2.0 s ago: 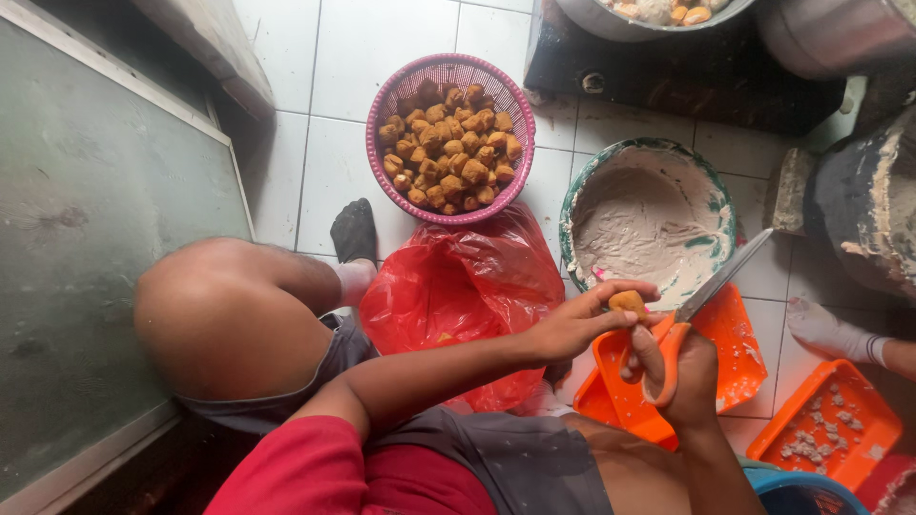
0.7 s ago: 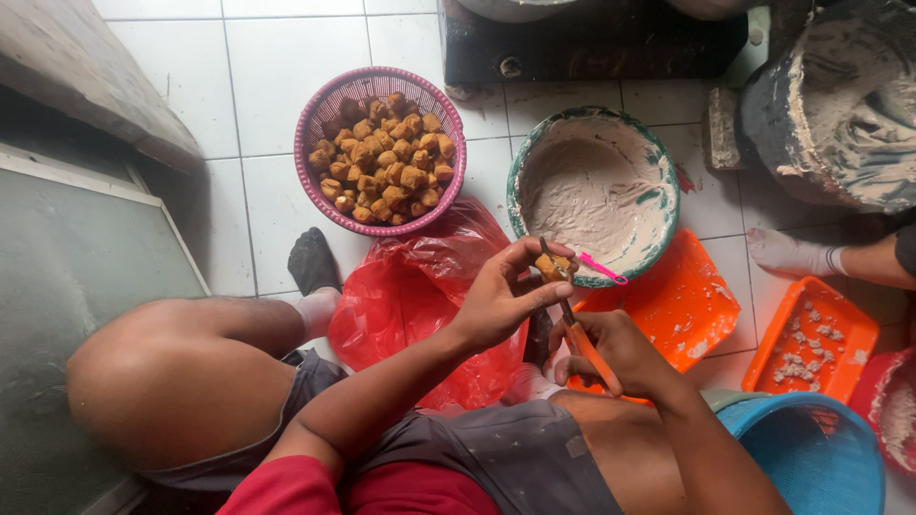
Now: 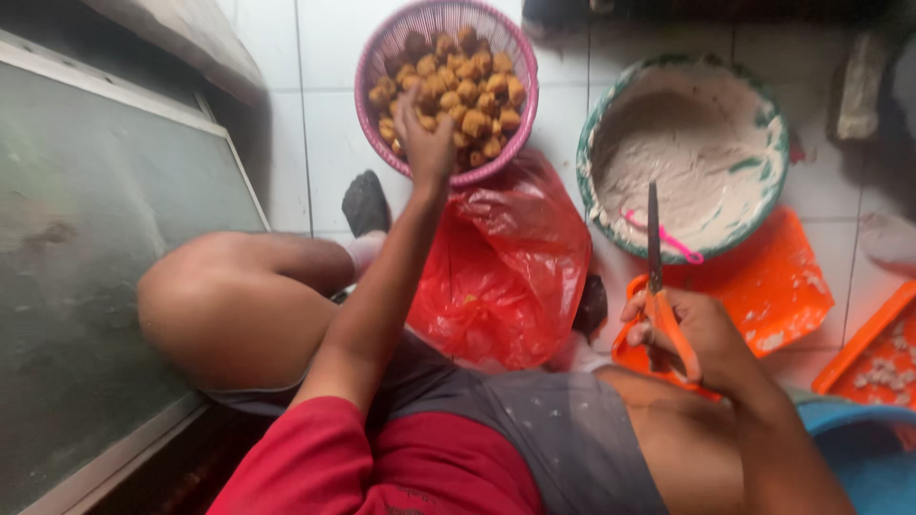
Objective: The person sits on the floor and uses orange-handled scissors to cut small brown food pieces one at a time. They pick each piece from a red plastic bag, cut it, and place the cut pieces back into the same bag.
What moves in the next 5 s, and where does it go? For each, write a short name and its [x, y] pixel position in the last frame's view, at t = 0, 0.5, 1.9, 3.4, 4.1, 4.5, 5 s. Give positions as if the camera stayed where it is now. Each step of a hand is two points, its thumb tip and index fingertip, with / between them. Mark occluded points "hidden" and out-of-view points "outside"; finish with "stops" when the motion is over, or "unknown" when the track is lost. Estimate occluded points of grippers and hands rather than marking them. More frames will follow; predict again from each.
orange-handled scissors: [655, 290] [691, 304] [663, 291] [646, 323] [633, 312] [637, 289] [657, 269]
handful of brown fried tofu pieces: hidden hidden hidden [610, 196] [636, 246] [611, 224] [577, 237]
left hand: [452, 118]/[429, 87] [468, 265]/[462, 269] [491, 271]/[487, 268] [607, 189]/[625, 192] [634, 260]/[641, 260] [621, 246]/[620, 229] [573, 183]/[600, 182]
right hand: [631, 330]/[628, 322] [663, 334]/[655, 322] [634, 330]/[640, 315] [691, 400]/[596, 349] [618, 363]/[611, 337] [601, 325]/[618, 315] [615, 297]/[629, 296]

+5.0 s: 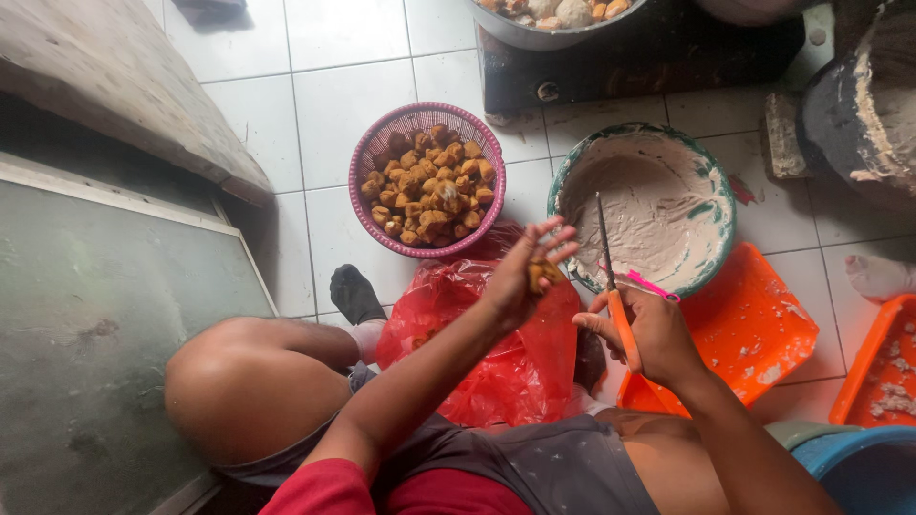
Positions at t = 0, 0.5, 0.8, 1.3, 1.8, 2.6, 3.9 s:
orange-handled scissors: [613, 292] [644, 277] [588, 336] [585, 340] [588, 333] [599, 306] [576, 346]
handful of brown fried tofu pieces: [542, 275] [581, 277] [531, 217] [557, 252] [567, 265] [547, 241] [529, 229]
left hand: [528, 229]/[555, 226] [591, 289]/[605, 271] [521, 219]/[546, 209] [544, 253]/[563, 258] [572, 285]/[588, 266] [524, 246]/[534, 258] [521, 234]/[535, 220]
right hand: [580, 321]/[595, 320] [609, 301]/[609, 299] [631, 388]/[567, 370] [609, 402]/[561, 377] [573, 376]/[572, 360] [577, 345]/[585, 343] [614, 393]/[561, 386]

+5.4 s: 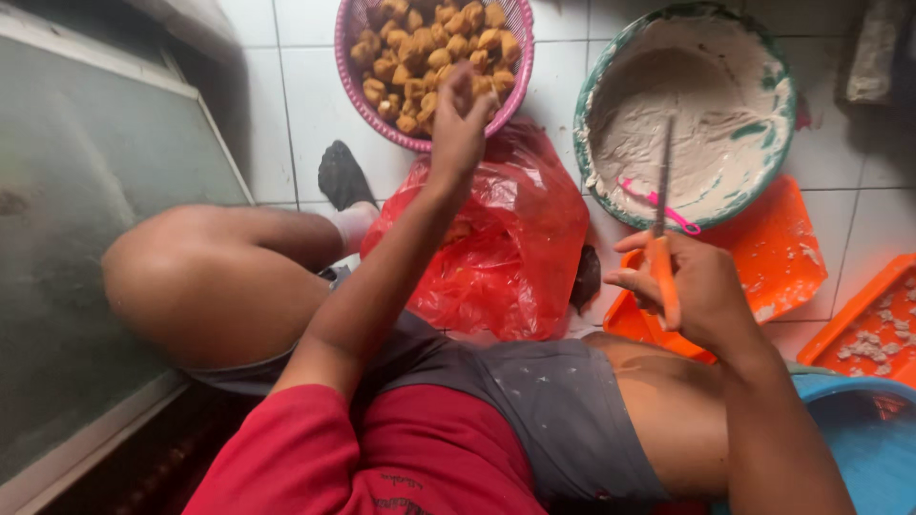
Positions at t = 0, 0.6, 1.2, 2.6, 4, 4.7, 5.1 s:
orange-handled scissors: [658, 242] [693, 217] [671, 223] [615, 265] [624, 254] [668, 219] [658, 231]
handful of brown fried tofu pieces: hidden hidden hidden [578, 135] [598, 185] [626, 213] [596, 164]
left hand: [493, 89]/[480, 71] [446, 250]/[461, 223] [470, 252]/[477, 244] [563, 143]/[591, 124] [573, 178]/[608, 170] [621, 221]/[647, 182] [594, 176]/[612, 159]
right hand: [615, 279]/[620, 254] [638, 261]/[655, 238] [623, 262]/[635, 242] [645, 332]/[581, 293] [606, 302]/[596, 280] [625, 242]/[628, 239] [623, 263]/[613, 251]

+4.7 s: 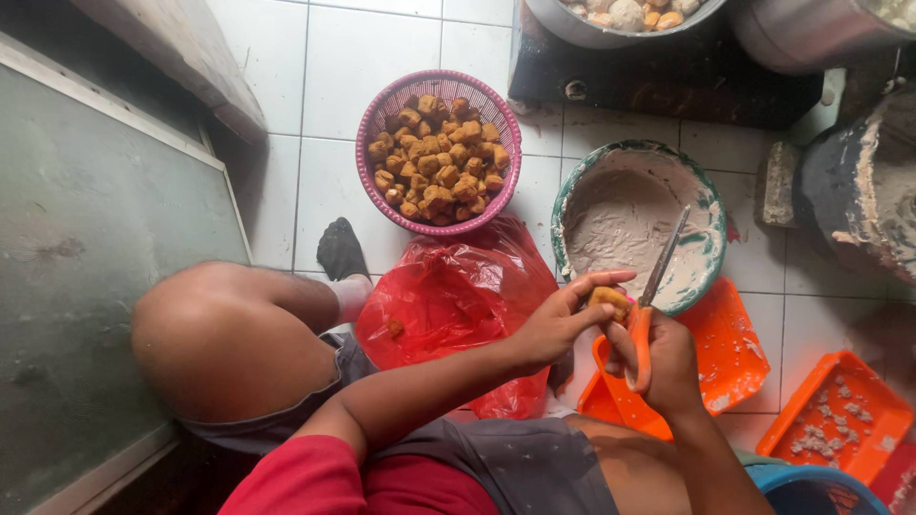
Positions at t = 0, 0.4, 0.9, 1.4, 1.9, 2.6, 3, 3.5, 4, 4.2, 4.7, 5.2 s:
orange-handled scissors: [643, 308] [635, 317] [598, 355] [601, 348] [599, 329] [630, 337] [616, 335] [612, 332] [606, 331] [604, 330] [616, 349] [609, 365]
handful of brown fried tofu pieces: [608, 300] [583, 258] [575, 243] [597, 282] [576, 264] hidden hidden hidden hidden hidden hidden hidden
handful of brown fried tofu pieces: hidden hidden hidden hidden hidden hidden hidden hidden hidden hidden [570, 227] [583, 254]
left hand: [604, 307]/[624, 275] [582, 267]/[595, 254] [566, 246]/[579, 239] [592, 292]/[599, 278] [565, 260]/[576, 249] [466, 305]/[465, 305] [437, 322]/[436, 320] [473, 315]/[474, 311] [459, 320]/[458, 320] [475, 348]/[475, 349] [567, 239]/[575, 216] [576, 257]/[587, 242]
right hand: [607, 325]/[609, 323] [607, 344]/[597, 333] [630, 414]/[570, 392] [587, 389]/[579, 372] [587, 361]/[580, 352] [606, 368]/[601, 354] [596, 368]/[592, 354] [591, 368]/[589, 355] [583, 367]/[586, 354] [580, 367]/[586, 355] [633, 405]/[579, 378] [650, 435]/[573, 393]

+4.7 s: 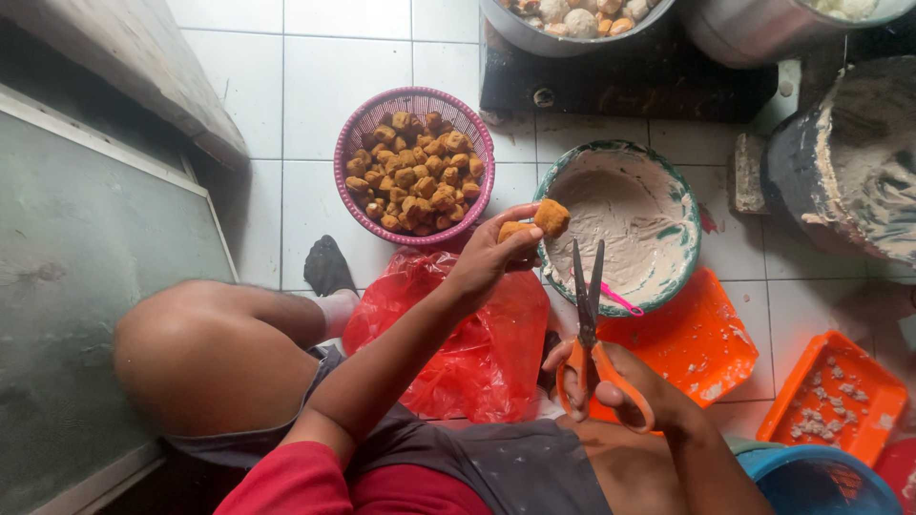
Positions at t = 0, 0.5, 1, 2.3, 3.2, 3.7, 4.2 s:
orange-handled scissors: [587, 338] [579, 352] [591, 352] [571, 350] [576, 356] [585, 342] [580, 356]
handful of brown fried tofu pieces: [541, 225] [550, 248] [566, 285] [531, 238] [564, 280] [573, 281] [555, 275]
left hand: [537, 236]/[545, 215] [543, 250]/[554, 236] [570, 290]/[574, 278] [523, 239]/[537, 220] [559, 288]/[569, 287] [564, 282]/[585, 275] [539, 259]/[550, 255]
right hand: [603, 389]/[556, 370] [617, 415]/[550, 385] [588, 415]/[559, 386] [606, 408]/[545, 386] [575, 414]/[553, 384] [575, 386]/[569, 367] [597, 417]/[568, 385]

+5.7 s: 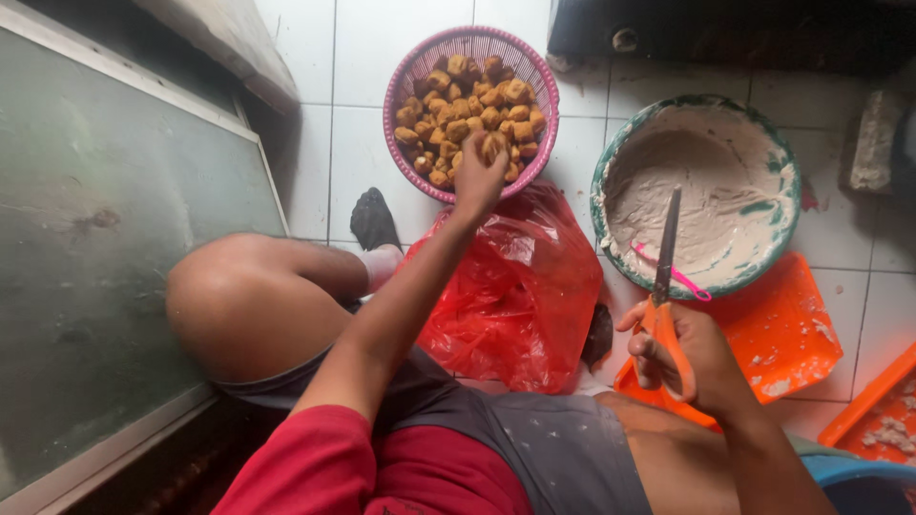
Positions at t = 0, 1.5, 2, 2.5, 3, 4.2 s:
orange-handled scissors: [660, 302] [692, 316] [685, 309] [678, 313] [696, 301] [628, 343]
handful of brown fried tofu pieces: hidden hidden hidden hidden [643, 250] [597, 202]
left hand: [511, 155]/[500, 142] [479, 253]/[476, 240] [477, 272]/[471, 266] [469, 314]/[463, 308] [656, 257]/[660, 240] [591, 200]/[612, 206]
right hand: [633, 337]/[625, 328] [658, 352]/[651, 338] [654, 339]/[646, 329] [644, 347]/[640, 330] [646, 321]/[646, 309] [661, 412]/[588, 373]

